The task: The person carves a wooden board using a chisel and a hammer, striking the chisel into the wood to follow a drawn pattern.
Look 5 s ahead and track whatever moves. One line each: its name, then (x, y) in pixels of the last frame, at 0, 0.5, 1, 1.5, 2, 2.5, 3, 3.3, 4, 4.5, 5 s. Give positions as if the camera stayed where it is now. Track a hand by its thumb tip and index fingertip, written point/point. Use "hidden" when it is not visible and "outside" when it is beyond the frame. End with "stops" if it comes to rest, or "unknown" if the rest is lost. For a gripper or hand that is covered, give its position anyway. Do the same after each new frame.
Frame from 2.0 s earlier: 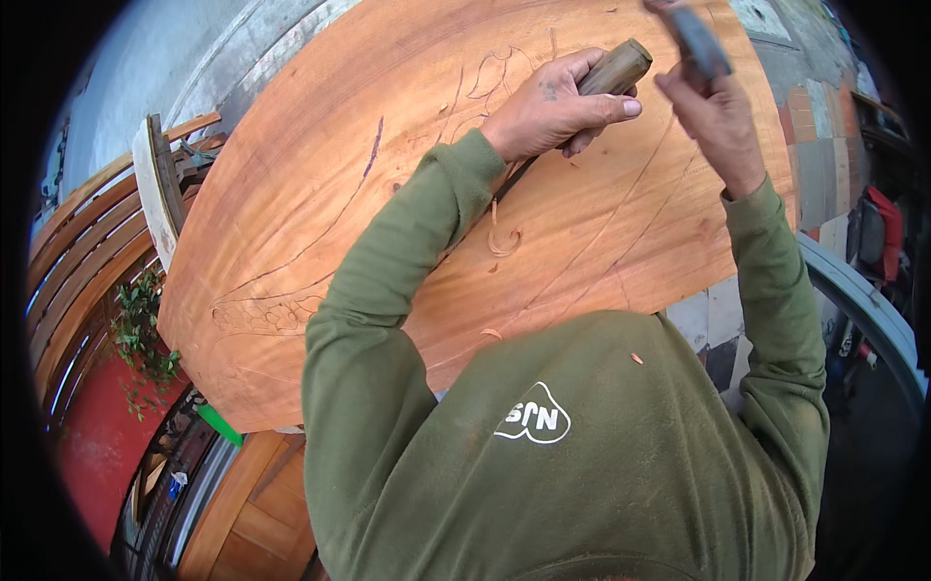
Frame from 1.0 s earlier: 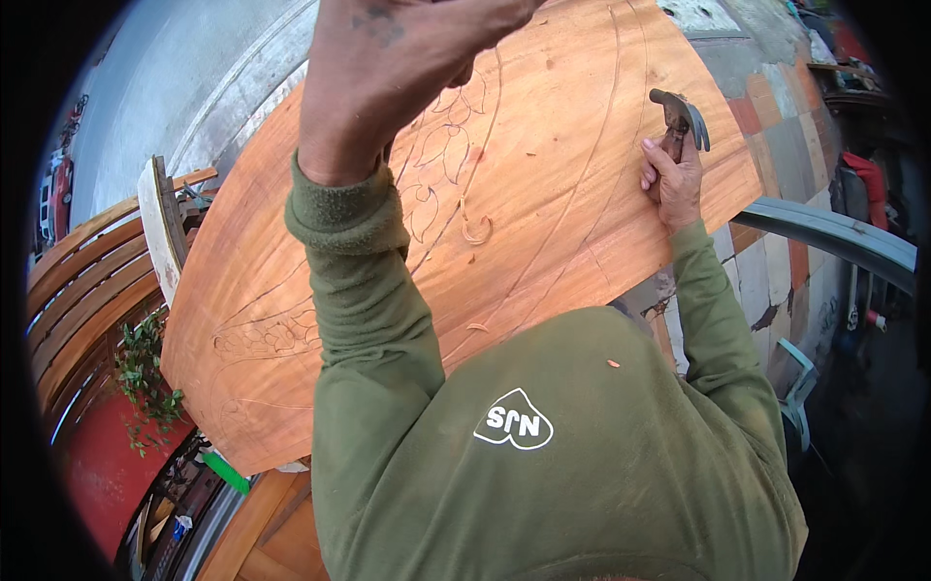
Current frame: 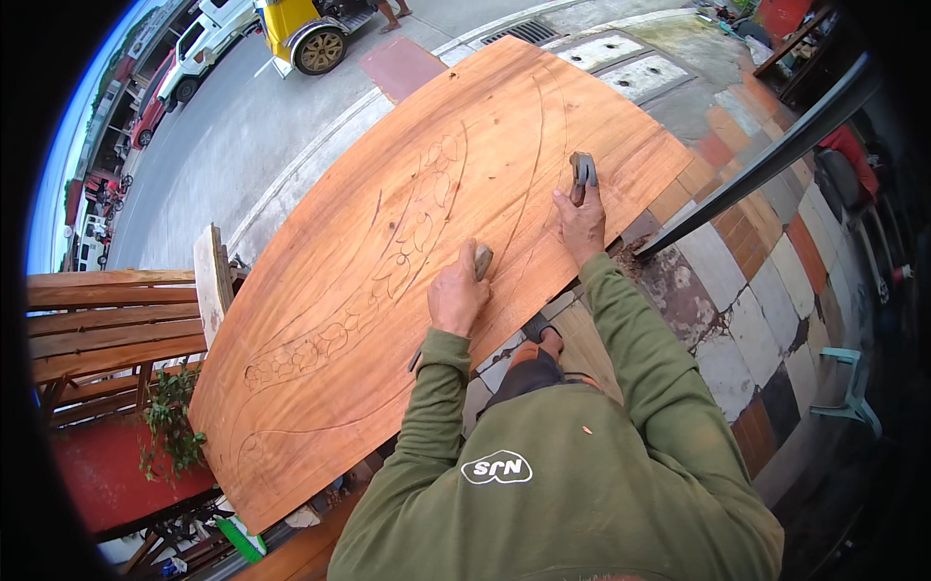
wooden-handled chisel: (460, 293) (388, 371) (267, 356) (262, 348) stops
claw hammer: (580, 180) (577, 182) (587, 189) (592, 213) (572, 240) (557, 239) (559, 237) (558, 238) (569, 235) (565, 236) (562, 238)
left hand: (481, 280)/(470, 245) (408, 361)/(378, 346) (278, 324)/(264, 315) (271, 312)/(257, 309) (272, 303)/(260, 301) (271, 307)/(260, 308) stops
right hand: (557, 193)/(576, 168) (554, 196)/(575, 171) (560, 199)/(584, 181) (568, 216)/(587, 202) (546, 242)/(563, 232) (531, 246)/(556, 229) (532, 246)/(556, 230) (531, 248)/(553, 230) (540, 244)/(568, 221) (540, 243)/(556, 232) (537, 243)/(554, 231)

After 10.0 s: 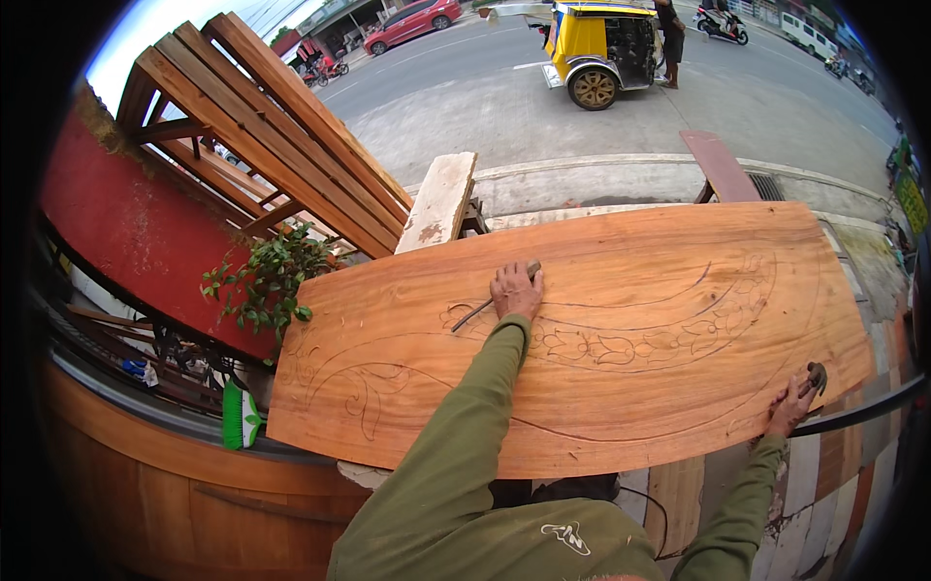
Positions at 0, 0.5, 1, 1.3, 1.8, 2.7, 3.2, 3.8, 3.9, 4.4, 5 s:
wooden-handled chisel: (495, 296) (494, 298) (495, 299) (493, 301) (491, 305) (770, 271) (779, 284) (774, 292) stops
claw hammer: (809, 385) (810, 386) (808, 391) (807, 393) (802, 386) (795, 398) (813, 402) (837, 332) (838, 298) hidden hidden
left hand: (540, 274)/(524, 268) (540, 275)/(525, 268) (539, 277)/(522, 262) (535, 281)/(521, 271) (531, 285)/(509, 281) (789, 236)/(784, 246) (810, 242)/(806, 257) (806, 255)/(799, 264) (808, 254)/(803, 262) (809, 257)/(801, 264) (810, 265)/(801, 272)
right hand: (797, 377)/(810, 371) (797, 378)/(808, 373) (794, 384)/(805, 378) (793, 386)/(802, 381) (787, 385)/(796, 377) (781, 395)/(786, 386) (797, 402)/(800, 402) (824, 330)/(825, 326) (829, 297)/(829, 296) (823, 256)/(823, 236) (825, 258)/(827, 238)

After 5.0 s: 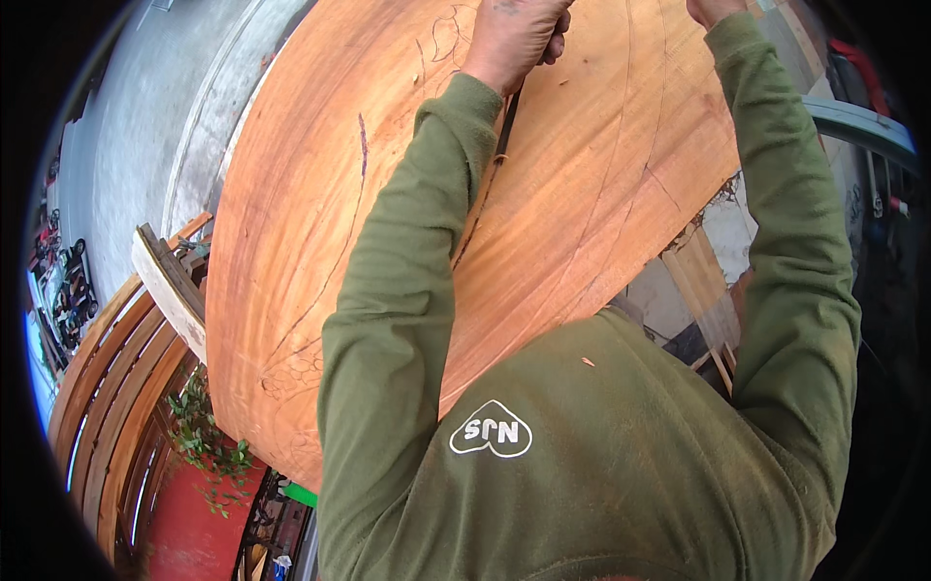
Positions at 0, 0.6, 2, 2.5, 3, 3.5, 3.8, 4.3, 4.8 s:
wooden-handled chisel: (521, 76) (509, 84) (525, 100) (505, 108) (492, 117) (496, 125) (487, 128) (494, 130) (504, 136)
claw hammer: hidden hidden hidden (621, 13) (652, 7) (643, 8) (638, 9) outside (669, 8)
left hand: outside outside outside/(578, 8) (566, 6)/(557, 10) (563, 14)/(547, 21) (572, 17)/(557, 32) (560, 21)/(546, 36) (567, 35)/(558, 40) (580, 42)/(573, 44)

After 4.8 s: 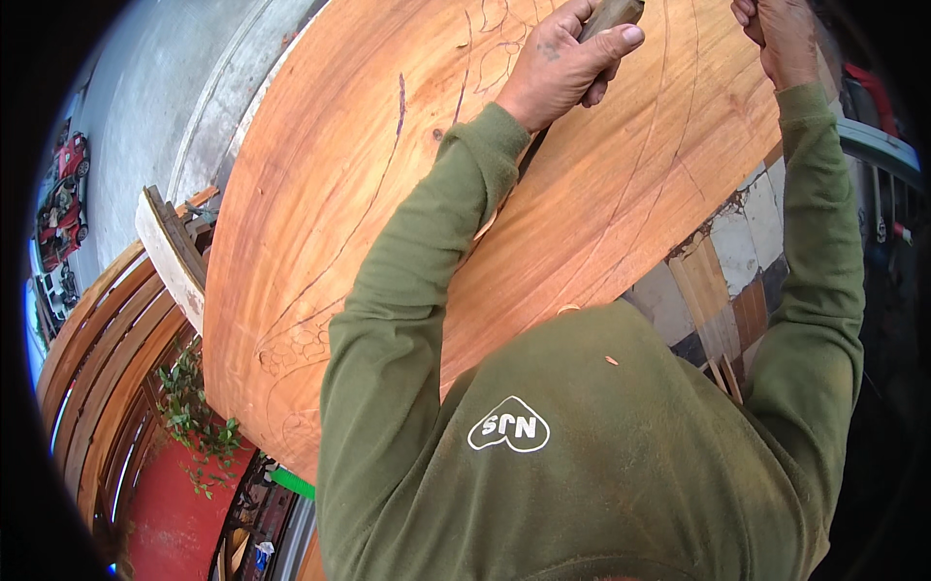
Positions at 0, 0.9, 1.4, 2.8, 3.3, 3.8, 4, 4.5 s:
wooden-handled chisel: (564, 96) (550, 89) (481, 200) (384, 269) stops
claw hammer: (706, 11) (662, 39) (651, 158) (547, 305) (582, 307) (657, 329) (673, 343) (665, 337)
left hand: (633, 26)/(623, 30) (592, 31)/(591, 37) (530, 209)/(470, 160) (533, 292)/(530, 288) (550, 322)/(534, 302) (618, 337)/(611, 310) (628, 344)/(616, 311) (624, 342)/(608, 305)
right hand: (733, 0)/outside (639, 59)/(641, 18) (649, 182)/(635, 139) (607, 300)/(568, 268) (628, 278)/(596, 240) (730, 266)/(691, 271) (770, 289)/(724, 316) (750, 267)/(714, 296)

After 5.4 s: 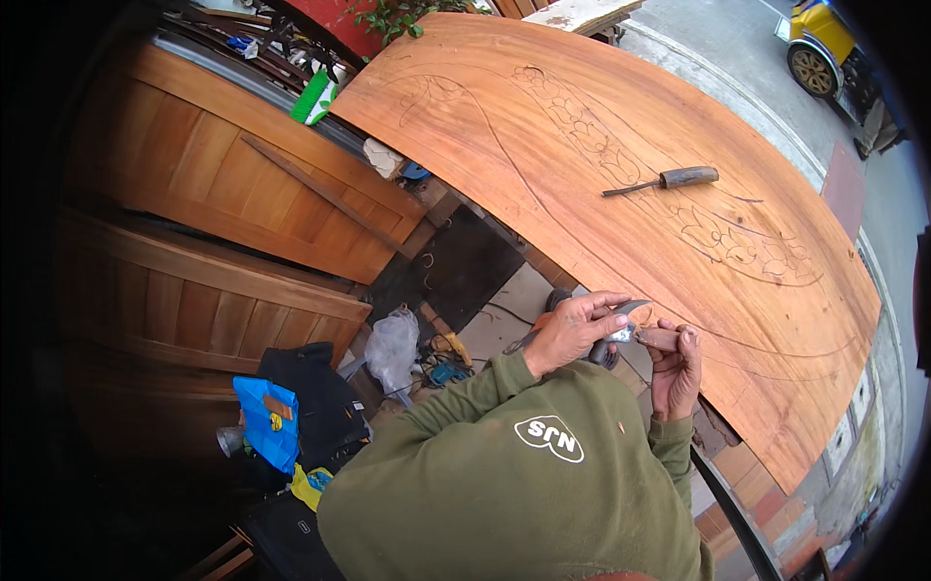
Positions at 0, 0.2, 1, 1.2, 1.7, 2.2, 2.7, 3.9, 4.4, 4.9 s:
claw hammer: (637, 333) (617, 315) (503, 245) (485, 232) (441, 180) (433, 121) (437, 101) (421, 92) stops
left hand: (627, 321)/(633, 300) (596, 296)/(608, 286) (468, 255)/(495, 241) (454, 244)/(478, 235) (416, 197)/(441, 190) (399, 176)/(419, 173) (340, 169)/(351, 165) (363, 116)/(371, 114) (358, 110)/(367, 108) (360, 105)/(370, 106)
right hand: (691, 336)/(685, 320) (674, 320)/(664, 308) (547, 185)/(543, 208) (532, 165)/(524, 187) (465, 123)/(464, 141) (455, 71)/(455, 89) (452, 65)/(452, 78) (435, 61)/(434, 74) stops

